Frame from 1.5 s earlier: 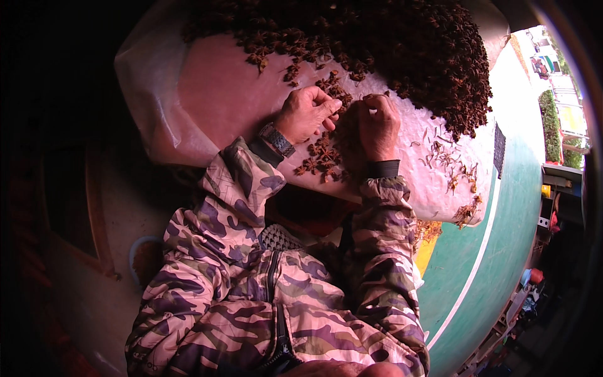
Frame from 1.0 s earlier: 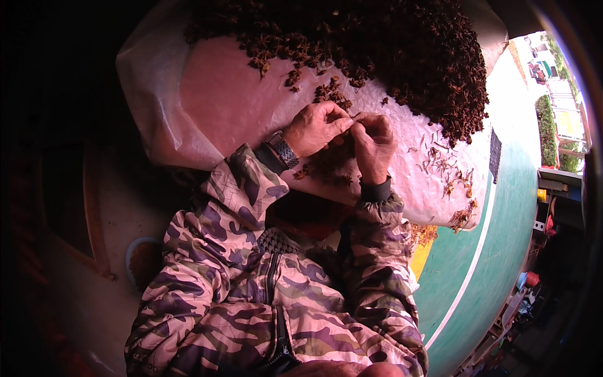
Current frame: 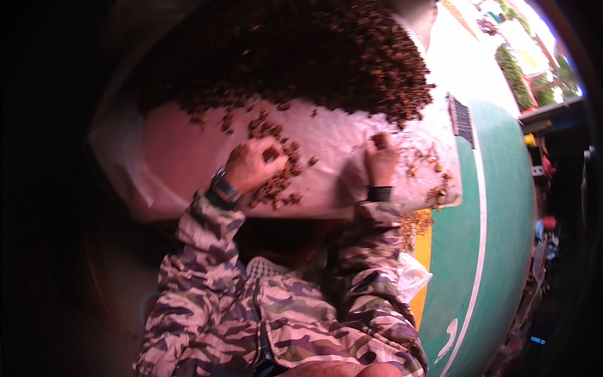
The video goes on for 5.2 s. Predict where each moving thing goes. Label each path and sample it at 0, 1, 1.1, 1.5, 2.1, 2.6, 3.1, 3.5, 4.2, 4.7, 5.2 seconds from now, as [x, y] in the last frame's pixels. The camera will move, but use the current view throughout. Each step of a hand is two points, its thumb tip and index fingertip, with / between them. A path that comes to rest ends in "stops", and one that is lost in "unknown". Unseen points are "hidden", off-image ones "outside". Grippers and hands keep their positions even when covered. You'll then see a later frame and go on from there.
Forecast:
small cluster of star anise pods: [264, 126] [264, 126] [264, 126] [264, 126] [264, 126] [264, 126] [261, 122] [273, 143] [270, 144] hidden hidden
left hand: [284, 158]/[277, 155] [269, 152]/[269, 144] [267, 147]/[266, 140] [264, 144]/[264, 138] [294, 145]/[292, 140] [302, 164]/[299, 160] [269, 128]/[267, 110] [272, 147]/[275, 133] [272, 146]/[277, 134] [274, 147]/[277, 136] [268, 133]/[268, 138]
right hand: [367, 140]/[372, 137] [287, 143]/[291, 139] [288, 149]/[291, 145] [285, 144]/[287, 141] [298, 133]/[304, 127] [310, 135]/[315, 126] [332, 134]/[338, 125] [293, 161]/[294, 154] [283, 150]/[279, 145] [284, 147]/[283, 143] [276, 153]/[275, 150]

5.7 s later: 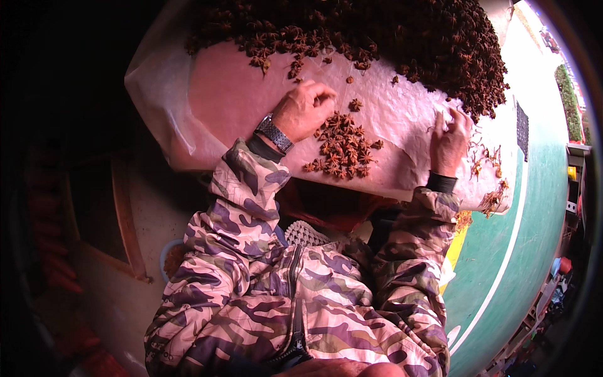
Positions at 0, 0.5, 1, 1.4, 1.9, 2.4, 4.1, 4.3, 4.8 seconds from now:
handful of star anise: hidden hidden hidden hidden [295, 26] [375, 99] [346, 90] stops
left hand: [330, 102]/[331, 95] [346, 128]/[350, 119] [343, 158]/[351, 153] [306, 81]/[304, 65] [309, 33]/[282, 8] [362, 109]/[366, 74] [377, 122]/[380, 107] [378, 120]/[380, 112] [358, 104]/[364, 100]
right hand: [440, 113]/[449, 107] [352, 134]/[355, 119] [352, 165]/[355, 150] [348, 166]/[351, 157] [343, 157]/[346, 150] [374, 126]/[376, 122] [382, 116]/[385, 112] [386, 113]/[388, 112] [388, 101]/[390, 102]

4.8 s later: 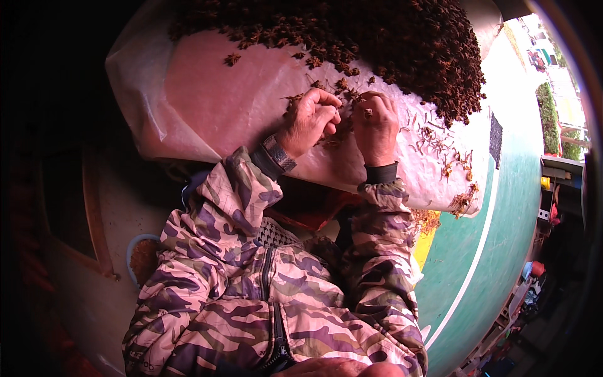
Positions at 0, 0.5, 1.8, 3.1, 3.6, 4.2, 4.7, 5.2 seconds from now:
left hand: [333, 107]/[338, 104] [346, 116]/[344, 100] [342, 126]/[337, 118] [317, 94]/[320, 99] [329, 103]/[332, 105] [328, 101]/[331, 99] [340, 123]/[339, 115] [322, 100]/[321, 95]
right hand: [363, 105]/[364, 106] [368, 109]/[374, 107] [365, 122]/[373, 120] [366, 95]/[371, 95] [368, 106]/[374, 107] [351, 119]/[353, 117] [348, 119]/[357, 117] [356, 124]/[364, 124]

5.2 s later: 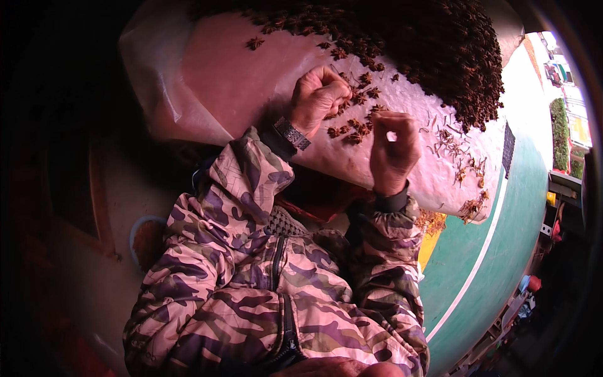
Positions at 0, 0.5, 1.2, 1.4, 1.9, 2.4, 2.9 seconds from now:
left hand: [346, 90]/[345, 85] [360, 73]/[359, 76] [385, 112]/[380, 109] [373, 113]/[376, 114] [346, 106]/[340, 106] [352, 127]/[355, 116] [354, 122]/[352, 116]
right hand: [378, 118]/[387, 119] [360, 124]/[363, 117] [389, 117]/[395, 103] [380, 118]/[386, 108] [389, 124]/[397, 120] [361, 129]/[361, 123] [359, 131]/[362, 125]

